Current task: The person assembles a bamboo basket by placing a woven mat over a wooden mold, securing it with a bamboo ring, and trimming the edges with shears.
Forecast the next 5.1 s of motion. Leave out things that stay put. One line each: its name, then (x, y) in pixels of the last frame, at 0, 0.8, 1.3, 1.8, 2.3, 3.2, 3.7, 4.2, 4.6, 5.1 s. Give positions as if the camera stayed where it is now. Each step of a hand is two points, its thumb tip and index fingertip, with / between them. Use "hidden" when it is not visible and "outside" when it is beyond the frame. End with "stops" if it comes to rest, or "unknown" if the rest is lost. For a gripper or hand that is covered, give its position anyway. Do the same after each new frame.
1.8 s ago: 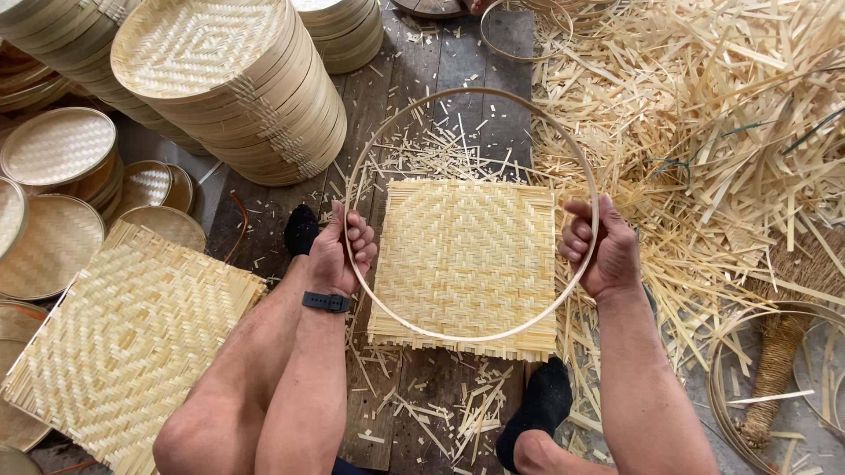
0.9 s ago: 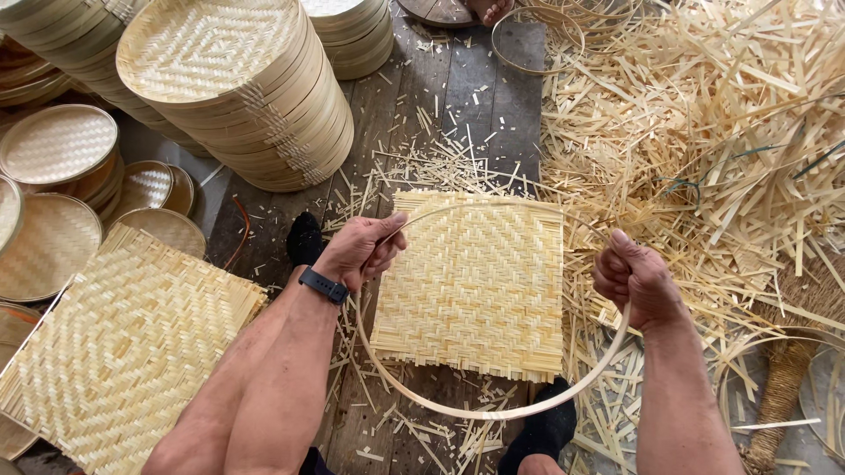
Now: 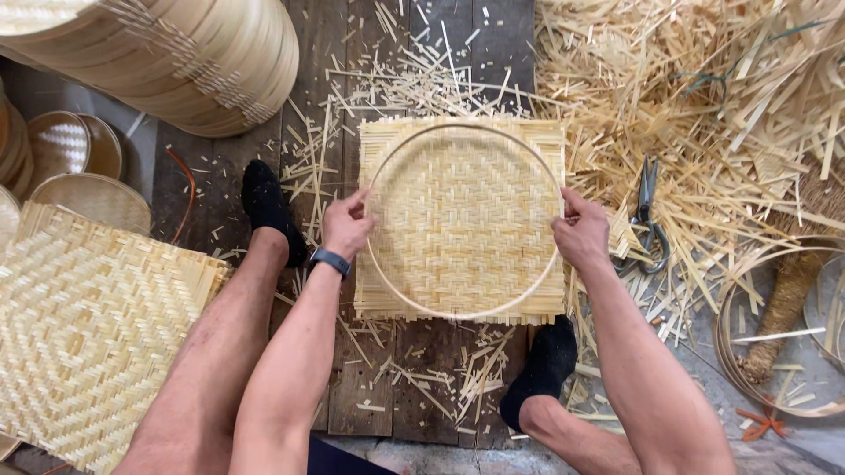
thin bamboo ring: (465, 220) (462, 206) (462, 212) (467, 228) (466, 224) (471, 219) (469, 224) (461, 206) (458, 210) (451, 232)
woven bamboo mat: (462, 219) (462, 219) (462, 219) (462, 219) (462, 219) (472, 222) (469, 228) (462, 216) (460, 220) (452, 239)
left hand: (377, 218)/(366, 187) (373, 218)/(365, 193) (376, 218)/(364, 207) (382, 228)/(372, 224) (379, 228)/(370, 226) (458, 131)/(452, 112) (459, 129)/(462, 126) (461, 124)/(460, 121) (467, 112)/(448, 133) (466, 127)/(445, 139)
right hand: (557, 221)/(558, 193) (553, 222)/(559, 215) (549, 222)/(559, 217) (553, 229)/(562, 226) (551, 227)/(558, 225) (428, 308)/(442, 248) (419, 308)/(440, 258) (484, 130)/(490, 115) (487, 119)/(484, 129) (529, 151)/(525, 189)

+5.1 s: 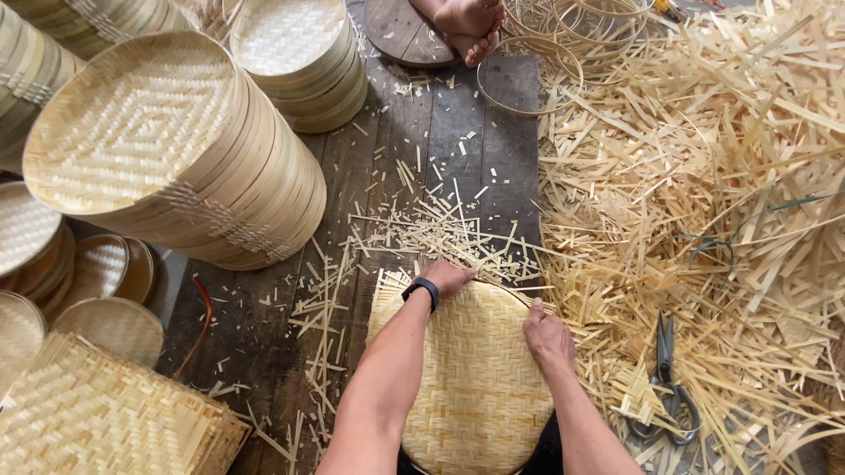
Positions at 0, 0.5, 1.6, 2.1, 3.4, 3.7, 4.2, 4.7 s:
thin bamboo ring: (462, 377) (473, 359) (482, 363) (485, 370) (465, 388) (494, 368) (476, 393) (478, 386)
woven bamboo mat: (462, 376) (470, 356) (479, 362) (481, 370) (466, 388) (495, 360) (477, 395) (480, 389)
round wooden mold with two cleats: hidden hidden hidden hidden hidden (492, 341) (476, 393) (478, 386)
left hand: (475, 271)/(455, 277) (448, 238)/(439, 228) (390, 293)/(398, 321) (386, 307)/(402, 337) (367, 348)/(383, 368) (345, 355)/(374, 341) (418, 360)/(374, 346) (448, 388)/(409, 345)
right hand: (539, 298)/(537, 334) (452, 245)/(452, 241) (403, 294)/(421, 286) (398, 300)/(429, 287) (543, 373)/(545, 397) (640, 384)/(602, 366) (555, 395)/(579, 374) (501, 377)/(503, 328)

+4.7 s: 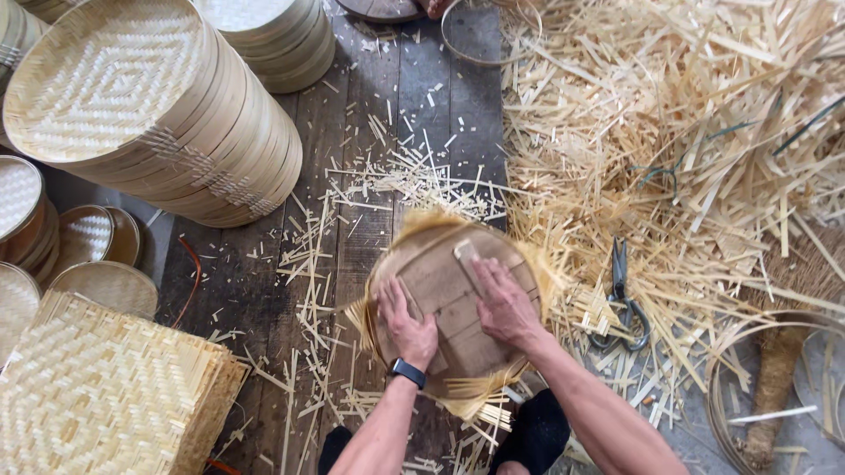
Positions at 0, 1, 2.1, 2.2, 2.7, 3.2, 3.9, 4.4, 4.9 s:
thin bamboo ring: (457, 307) (454, 319) stops
woven bamboo mat: (457, 307) (454, 319) stops
round wooden mold with two cleats: (457, 307) (454, 319) stops
metal shears: (618, 300) (618, 300) (634, 314) (629, 336) (600, 307) (526, 321) (542, 325) (548, 312) (548, 308)
left hand: (431, 313)/(390, 274) (484, 318)/(456, 270) (516, 305)/(506, 282) (517, 315)/(505, 282) (503, 313)/(498, 289) (503, 310)/(493, 291) (487, 344)/(480, 297) (480, 354)/(489, 309) (466, 364)/(492, 325)
right hand: (478, 297)/(477, 250) (613, 333)/(641, 322) (625, 350)/(636, 342) (628, 369)/(632, 354) (594, 317)/(611, 329) (517, 332)/(525, 344) (555, 333)/(569, 335) (561, 320)/(577, 324) (568, 318)/(578, 312)

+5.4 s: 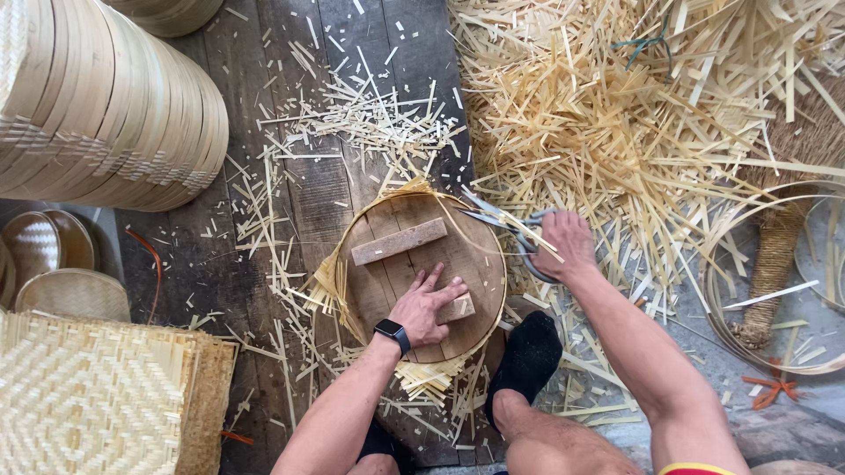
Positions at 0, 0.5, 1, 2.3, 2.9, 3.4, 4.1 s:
metal shears: (515, 227) (503, 222) (506, 227) (508, 234) (489, 223) (485, 226) (510, 231)
left hand: (440, 330)/(466, 287) (421, 332)/(454, 308) (449, 233)/(381, 246) (466, 301)/(423, 236) (456, 315)/(441, 246) (449, 321)/(450, 258) (422, 332)/(454, 283)
right hand: (527, 244)/(551, 229) (528, 234)/(540, 221) (518, 240)/(541, 227) (527, 241)/(548, 234) (517, 228)/(524, 217) (507, 229)/(520, 216) (534, 231)/(537, 227)

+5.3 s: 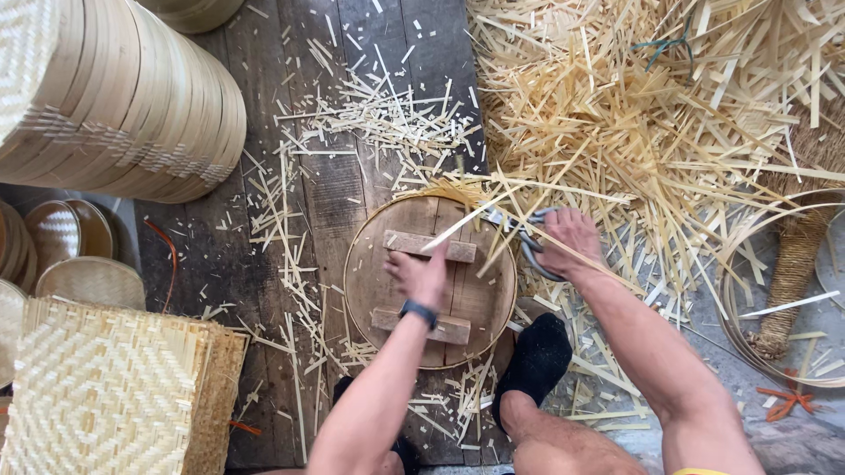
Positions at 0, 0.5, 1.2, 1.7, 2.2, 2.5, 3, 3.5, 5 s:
metal shears: (518, 227) (516, 233) (502, 227) (496, 220) (488, 216) (510, 200) (535, 254) (527, 253) (568, 229)
left hand: (449, 238)/(386, 251) (470, 249)/(397, 248) (476, 260)/(403, 243) (480, 283)/(415, 237) (480, 302)/(425, 239) (469, 290)/(424, 245) (464, 248)/(397, 238) (389, 291)/(353, 272) (365, 232)/(358, 230)
right hand: (530, 239)/(554, 222) (536, 249)/(548, 231) (515, 245)/(544, 223) (518, 239)/(538, 222) (517, 231)/(530, 227) (525, 217)/(533, 225) (533, 272)/(558, 256) (541, 266)/(554, 265) (501, 294)/(508, 298)

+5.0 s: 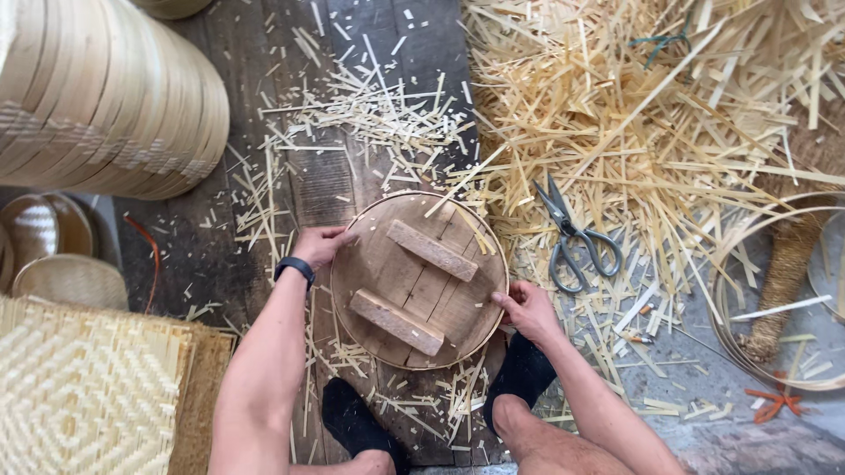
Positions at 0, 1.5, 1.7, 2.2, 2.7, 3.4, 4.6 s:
thin bamboo ring: (419, 280) (413, 247) (411, 247) (357, 261) (409, 242) (287, 216) (426, 216)
woven bamboo mat: hidden hidden hidden (348, 260) (411, 233) (287, 216) (426, 216)
round wooden mold with two cleats: (419, 280) (414, 247) (412, 246) (378, 252) (423, 261) (439, 255) (403, 293)
left hand: (355, 233)/(348, 231) (404, 330)/(401, 331) (403, 327)/(398, 331) (340, 335)/(317, 291) (346, 312)/(347, 259) (133, 226)/(179, 248) (420, 324)/(435, 300)
right hand: (494, 295)/(501, 298) (488, 276)/(493, 277) (483, 278)/(489, 277) (371, 296)/(392, 257) (420, 299)/(420, 259) (505, 275)/(474, 259) (510, 314)/(510, 312)

